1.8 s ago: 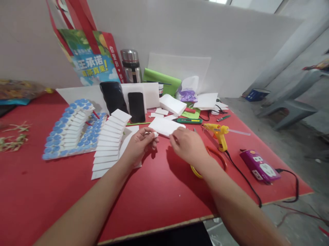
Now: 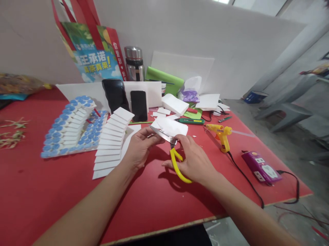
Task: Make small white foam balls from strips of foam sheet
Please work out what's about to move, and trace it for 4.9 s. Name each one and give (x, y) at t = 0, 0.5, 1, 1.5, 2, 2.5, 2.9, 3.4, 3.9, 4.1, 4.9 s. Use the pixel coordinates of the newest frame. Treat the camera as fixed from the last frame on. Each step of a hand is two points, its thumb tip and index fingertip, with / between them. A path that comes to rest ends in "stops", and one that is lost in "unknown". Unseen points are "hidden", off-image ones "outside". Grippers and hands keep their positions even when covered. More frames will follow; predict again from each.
yellow-handled scissors: (175, 152) (184, 146) (178, 153) (179, 152) (180, 151) (189, 144) (186, 147) (182, 150) (182, 151) (182, 151) (191, 143)
right hand: (164, 160)/(173, 142) (173, 150)/(179, 138) (167, 158)/(174, 138) (167, 157)/(175, 139) (171, 153)/(177, 140) (178, 146)/(184, 134) (174, 153)/(179, 137) (171, 156)/(176, 138) (171, 156)/(175, 140) (171, 156)/(176, 141) (181, 143)/(185, 138)

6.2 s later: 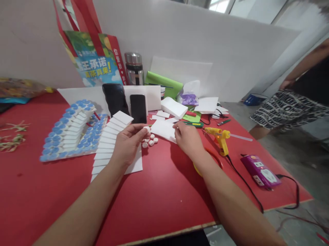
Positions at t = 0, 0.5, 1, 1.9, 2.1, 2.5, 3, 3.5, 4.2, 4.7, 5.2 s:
thin white sheet: (165, 130) (165, 130) (165, 130) (167, 130) (165, 137) (160, 139) (167, 143) (168, 147) (170, 145) stops
left hand: (150, 130)/(147, 128) (158, 145)/(163, 141) (156, 147)/(159, 148) (155, 135)/(152, 125) (152, 130)/(146, 119) (154, 133)/(152, 129) (152, 133)/(153, 131) (150, 132)/(150, 133) (150, 134)/(152, 131) (149, 134)/(150, 134) (156, 135)/(155, 129)
right hand: (178, 129)/(173, 127) (170, 135)/(171, 133) (168, 140)/(169, 138) (172, 131)/(173, 133) (174, 129)/(175, 130) (176, 118)/(174, 127) (169, 133)/(164, 126) (172, 134)/(167, 137) (170, 134)/(163, 130) (172, 135)/(168, 136) (172, 132)/(168, 133)

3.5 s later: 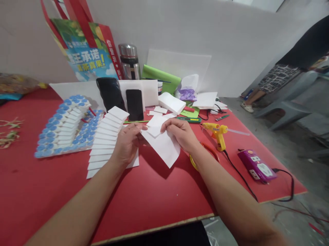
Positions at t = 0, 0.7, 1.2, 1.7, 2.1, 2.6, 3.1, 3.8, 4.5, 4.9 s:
thin white sheet: (163, 143) (166, 141) (166, 144) (167, 144) (168, 144) (169, 143) (169, 142) (170, 142) (171, 141) (168, 143)
left hand: (145, 128)/(145, 129) (146, 129)/(147, 127) (144, 129)/(145, 129) (152, 131)/(152, 125) (156, 134)/(153, 130) (149, 132)/(150, 129) (153, 131)/(152, 127) (151, 131)/(150, 129) (152, 132)/(152, 130) (156, 133)/(155, 132)
right hand: (168, 130)/(163, 133) (165, 129)/(159, 126) (168, 130)/(164, 131) (168, 127)/(164, 128) (158, 134)/(163, 135) (164, 135)/(160, 129) (173, 133)/(165, 130) (172, 134)/(173, 129) (175, 123)/(172, 121) (156, 137)/(156, 136)

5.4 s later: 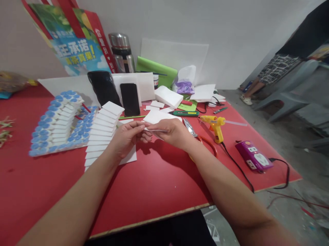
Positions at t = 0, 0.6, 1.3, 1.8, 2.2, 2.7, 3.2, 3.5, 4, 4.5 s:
thin white sheet: (159, 132) (170, 143) (168, 139) (169, 140) (178, 145) (173, 151) (171, 152) (175, 154) stops
left hand: (148, 126)/(149, 126) (152, 129)/(152, 129) (151, 127)/(149, 127) (155, 132)/(154, 128) (154, 131)/(153, 131) (150, 131)/(152, 131) (152, 130)/(150, 128) (153, 131)/(151, 130) (153, 133)/(155, 133) (155, 129)/(152, 131)
right hand: (152, 132)/(147, 131) (150, 135)/(148, 140) (170, 111)/(168, 110) (151, 132)/(157, 134) (153, 131)/(158, 136) (153, 131)/(157, 131) (153, 131)/(155, 135) (153, 132)/(157, 134) (155, 131)/(161, 132) (155, 131)/(158, 134)

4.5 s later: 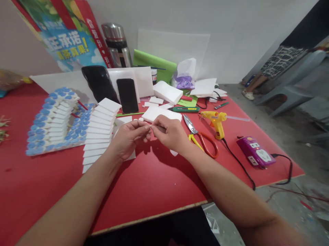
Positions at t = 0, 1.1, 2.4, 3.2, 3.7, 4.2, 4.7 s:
thin white sheet: (173, 150) (168, 150) (169, 152) (169, 145) (166, 148) (165, 146) (169, 147)

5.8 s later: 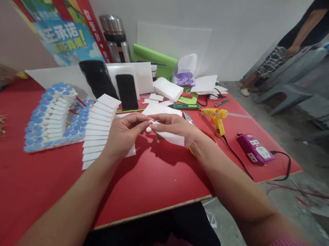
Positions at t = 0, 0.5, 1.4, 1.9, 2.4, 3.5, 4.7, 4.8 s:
thin white sheet: (172, 138) (161, 143) (161, 143) (162, 140) (164, 141) (171, 141) (153, 121) (153, 122)
right hand: (149, 127)/(145, 121) (150, 124)/(152, 129) (152, 119)/(153, 125) (150, 121)/(153, 126) (152, 122)/(156, 125) (150, 122)/(147, 119) (151, 123)/(156, 128) (151, 124)/(155, 129)

